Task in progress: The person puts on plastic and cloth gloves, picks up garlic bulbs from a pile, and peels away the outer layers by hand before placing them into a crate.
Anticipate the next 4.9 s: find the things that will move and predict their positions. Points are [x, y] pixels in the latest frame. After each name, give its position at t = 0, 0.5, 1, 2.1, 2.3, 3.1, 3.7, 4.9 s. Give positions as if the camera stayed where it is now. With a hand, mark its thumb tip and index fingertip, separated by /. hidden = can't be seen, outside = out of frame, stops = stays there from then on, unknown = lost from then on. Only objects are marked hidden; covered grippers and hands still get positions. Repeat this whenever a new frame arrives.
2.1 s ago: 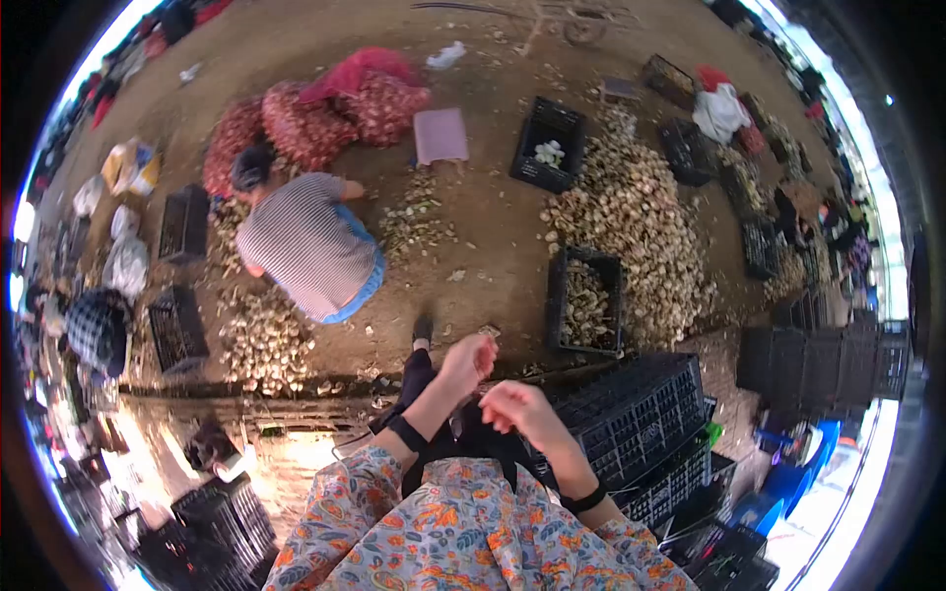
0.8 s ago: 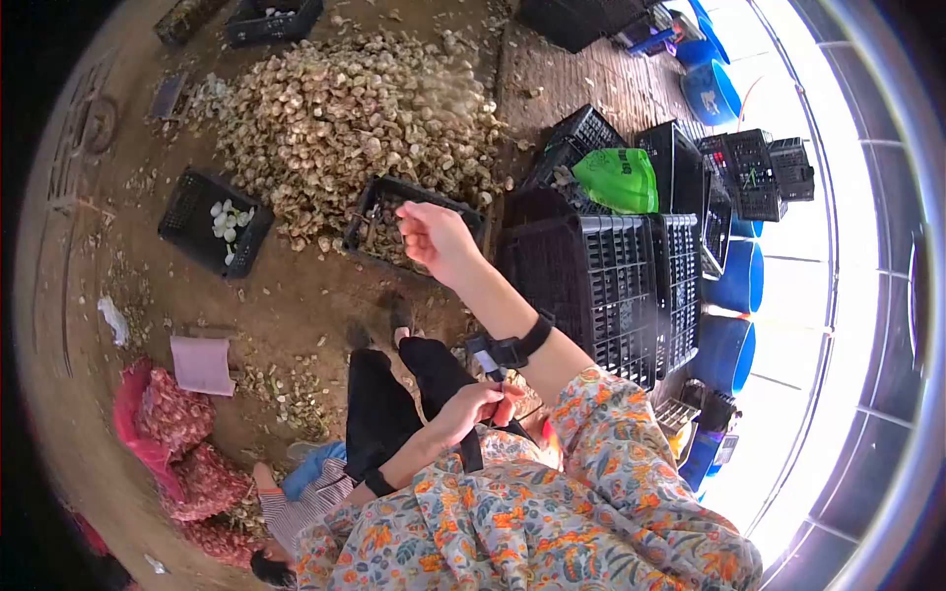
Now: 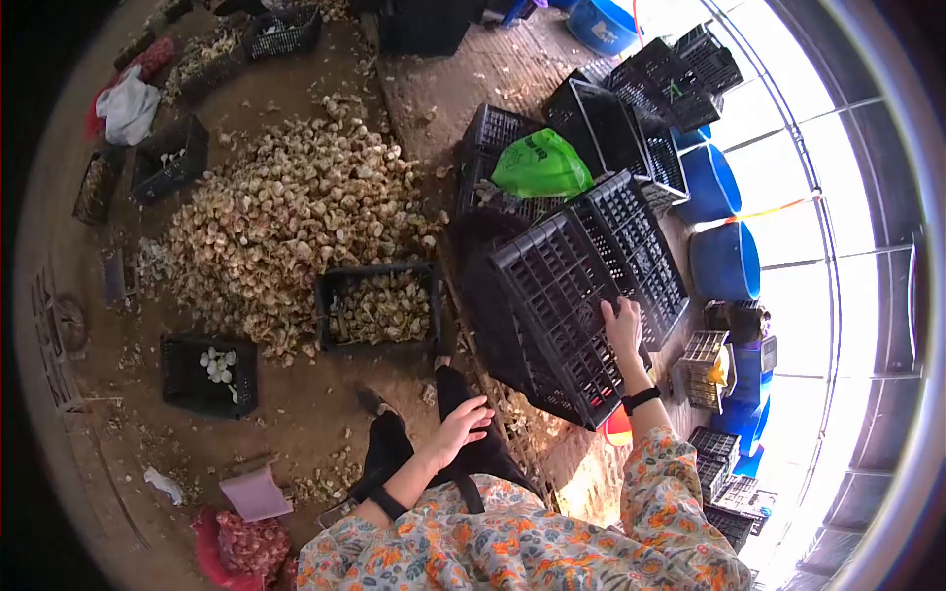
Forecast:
black plastic crate: [550, 318] [565, 320] [606, 317] [580, 289] [578, 288] [575, 269] stops
green tote bag: [541, 165] [541, 165] [541, 165] [541, 165] [541, 165] [541, 152] [555, 109] [556, 137]
clear plastic bag: hidden hidden hidden hidden hidden hidden [602, 138] [578, 171]
left hand: [483, 408]/[486, 400] [559, 344]/[512, 326] [599, 342]/[562, 309] [572, 285]/[542, 259] [565, 281]/[538, 253] [540, 167]/[534, 161] [568, 161]/[562, 160] [537, 159]/[533, 160]
right hand: [606, 304]/[622, 299] [592, 272]/[603, 275] [647, 269]/[662, 292] [618, 246]/[632, 261] [618, 234]/[635, 248] [578, 176]/[573, 176] [624, 123]/[618, 119] [590, 156]/[584, 159]

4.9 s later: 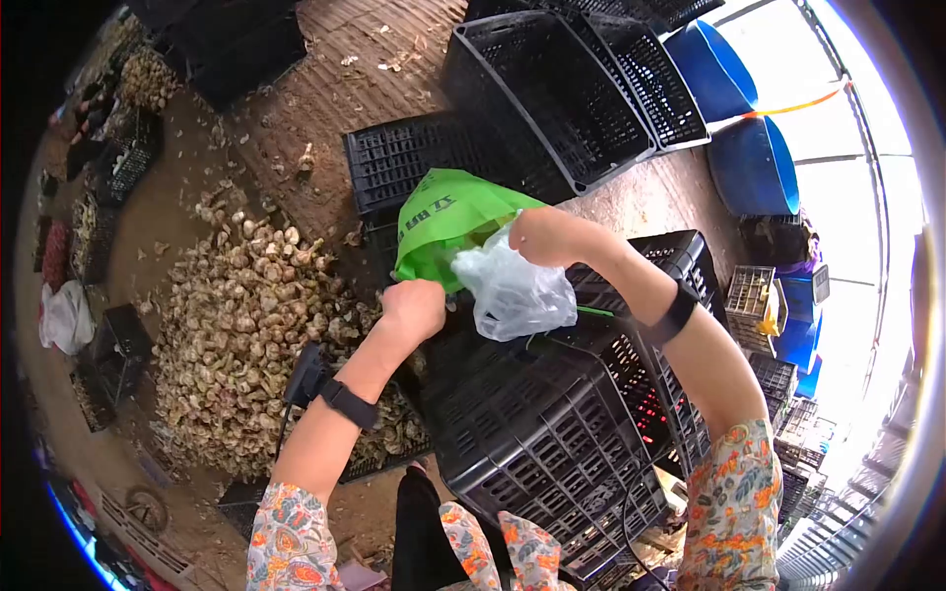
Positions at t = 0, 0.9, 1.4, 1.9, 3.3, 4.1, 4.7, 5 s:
clear plastic bag: [517, 290] [474, 301] [479, 260] [481, 250] stops
clear plastic glove: hidden [373, 313] [339, 373] [290, 427] [302, 536] [322, 574] [325, 588] outside
left hand: [430, 301]/[427, 302] [326, 330]/[331, 317] [294, 399]/[299, 380] [270, 458]/[272, 436] [309, 546]/[311, 542] [293, 567]/[305, 567] [295, 579]/[305, 572] [302, 576]/[306, 569]
right hand: [533, 249]/[523, 252] [472, 274]/[450, 264] [468, 250]/[466, 244] [298, 442]/[312, 412] [317, 557]/[319, 550] [321, 552]/[324, 563] [310, 567]/[313, 575] [310, 576]/[308, 584]

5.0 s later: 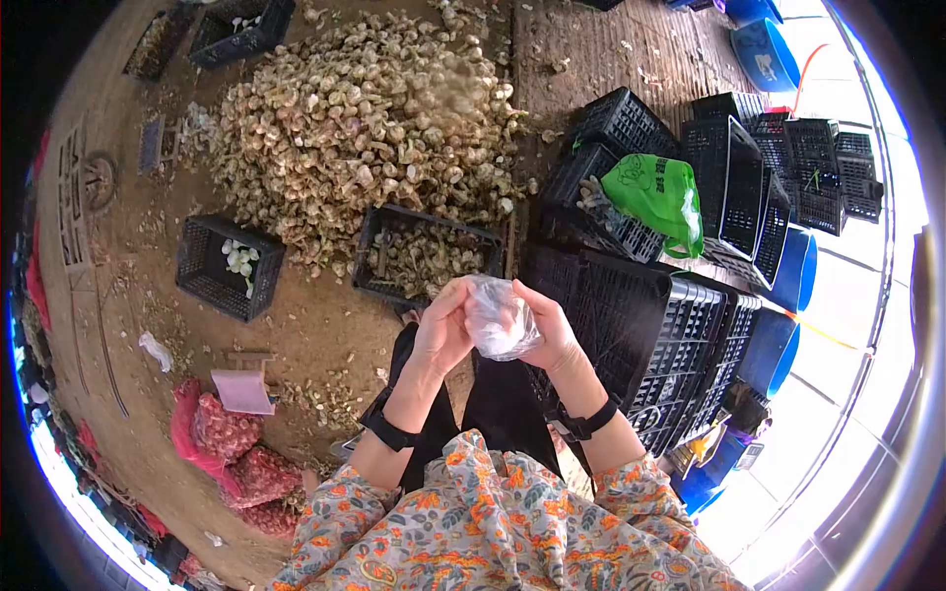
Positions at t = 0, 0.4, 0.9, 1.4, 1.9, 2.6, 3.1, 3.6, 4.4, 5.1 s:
clear plastic glove: [498, 318] [506, 318] [527, 293] [479, 266] [452, 286] [438, 296] [435, 296] [435, 317] [455, 327] [453, 334]
left hand: [460, 283]/[478, 278] [477, 295]/[498, 294] [539, 298]/[552, 265] [491, 262]/[490, 242] [422, 256]/[464, 247] [473, 279]/[449, 254] [481, 290]/[470, 263] [494, 324]/[468, 261] [493, 374]/[497, 307] unknown
right hand: [521, 277]/[490, 289] [527, 277]/[507, 282] [509, 287]/[489, 289] [498, 294]/[505, 285] [469, 334]/[470, 330] [465, 307]/[459, 289] [446, 343]/[445, 338] [488, 264]/[491, 253] [505, 246]/[505, 257] [497, 272]/[498, 270]

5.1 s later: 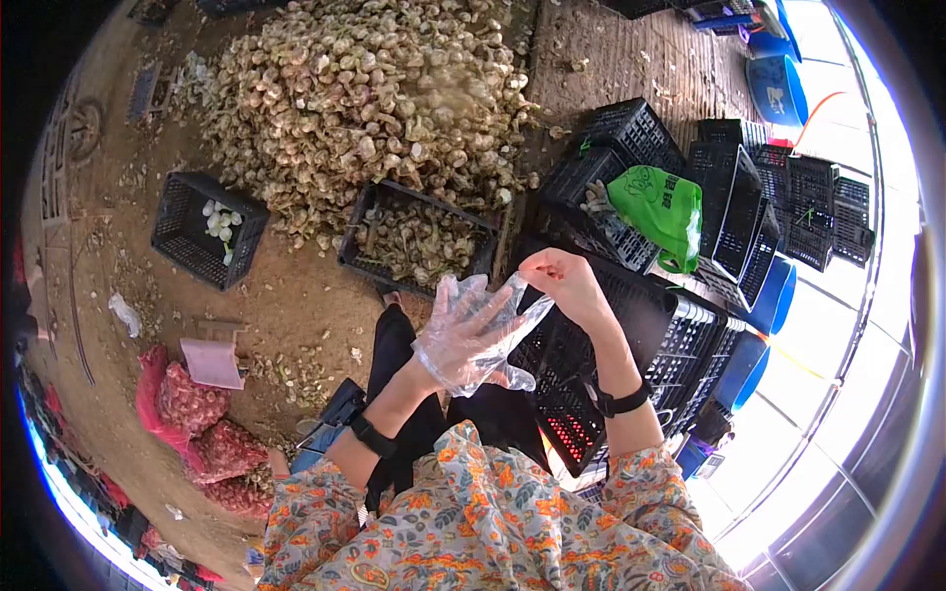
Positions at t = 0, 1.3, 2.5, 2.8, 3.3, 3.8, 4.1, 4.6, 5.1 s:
clear plastic glove: [473, 334] [473, 343] [468, 312] [479, 305] [477, 317] [473, 343] [477, 346] [482, 325] [458, 310]
right hand: [527, 275]/[527, 273] [522, 280]/[515, 269] [480, 347]/[487, 324] [456, 341]/[457, 335] [468, 354]/[468, 352] [521, 296]/[515, 287] [528, 287]/[528, 287] [584, 257]/[580, 262] [517, 304]/[518, 304]

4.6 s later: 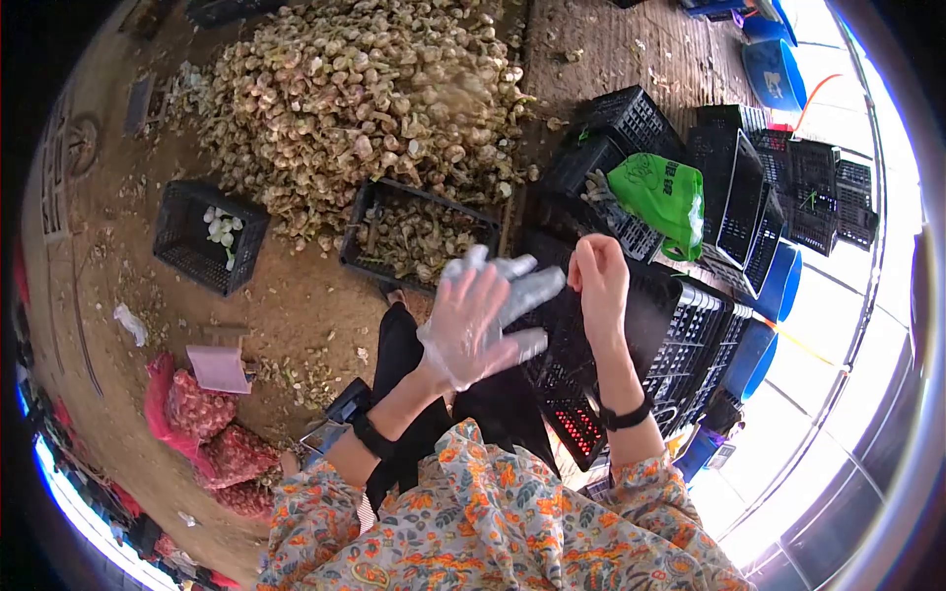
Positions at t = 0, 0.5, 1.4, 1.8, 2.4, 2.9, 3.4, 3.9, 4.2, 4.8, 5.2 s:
clear plastic glove: [480, 318] [456, 304] [497, 382] [526, 439] [478, 336] [431, 312] [410, 347] [421, 333] [377, 297] [468, 289] [567, 243]
left hand: [518, 347]/[506, 282] [494, 352]/[496, 317] unknown
right hand: [582, 244]/[579, 249] [516, 295]/[517, 295] unknown

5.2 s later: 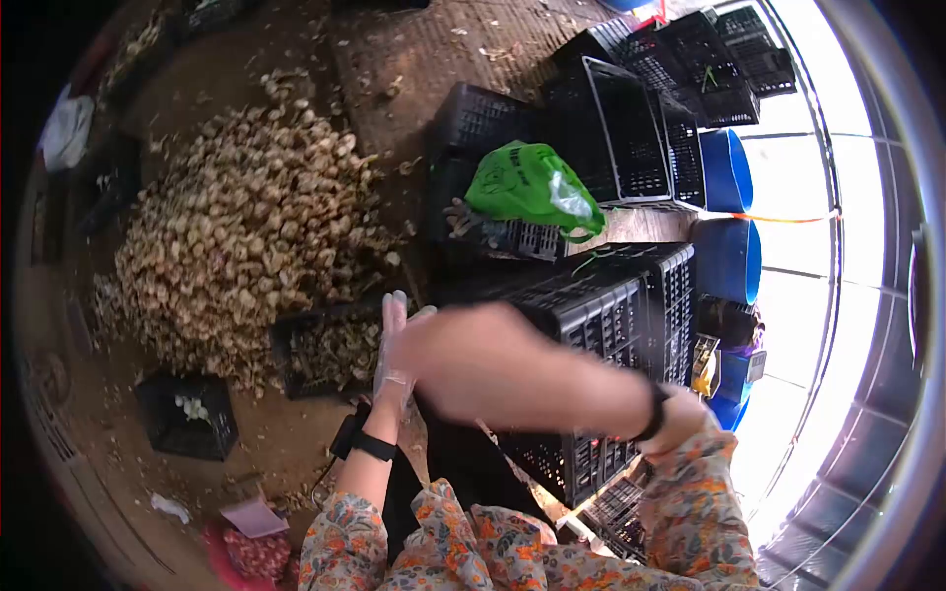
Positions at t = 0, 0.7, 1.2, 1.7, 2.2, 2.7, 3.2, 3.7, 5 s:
green tote bag: [532, 188] [552, 178] [540, 170] [544, 177] [548, 184] [531, 196] [531, 189] [527, 180] hidden
clear plastic bag: [569, 194] [561, 186] [558, 171] [577, 176] [577, 176] [577, 176] [577, 176] [577, 176] hidden
clear plastic glove: [396, 343] [507, 192] [527, 209] [502, 206] [510, 216] [473, 231] [471, 235] [431, 238] outside
grey cloth glove: [470, 222] [470, 222] [470, 222] [470, 222] [470, 222] [470, 222] [472, 222] [443, 219] outside
grey cloth glove: hidden hidden hidden hidden hidden [485, 191] [467, 203] [439, 197] outside
left hand: [400, 303]/[399, 301] [531, 167]/[521, 163] [559, 186]/[530, 169] [515, 195]/[509, 166] [525, 204]/[522, 176] [489, 208]/[483, 201] [482, 233]/[490, 208] [456, 215]/[455, 202] outside
right hand: [446, 361]/[441, 349] [566, 207]/[552, 191] [562, 188]/[568, 174] [582, 172]/[584, 172] [536, 212]/[530, 212] [517, 232]/[512, 228] [492, 217]/[489, 215] [539, 209]/[539, 207] outside

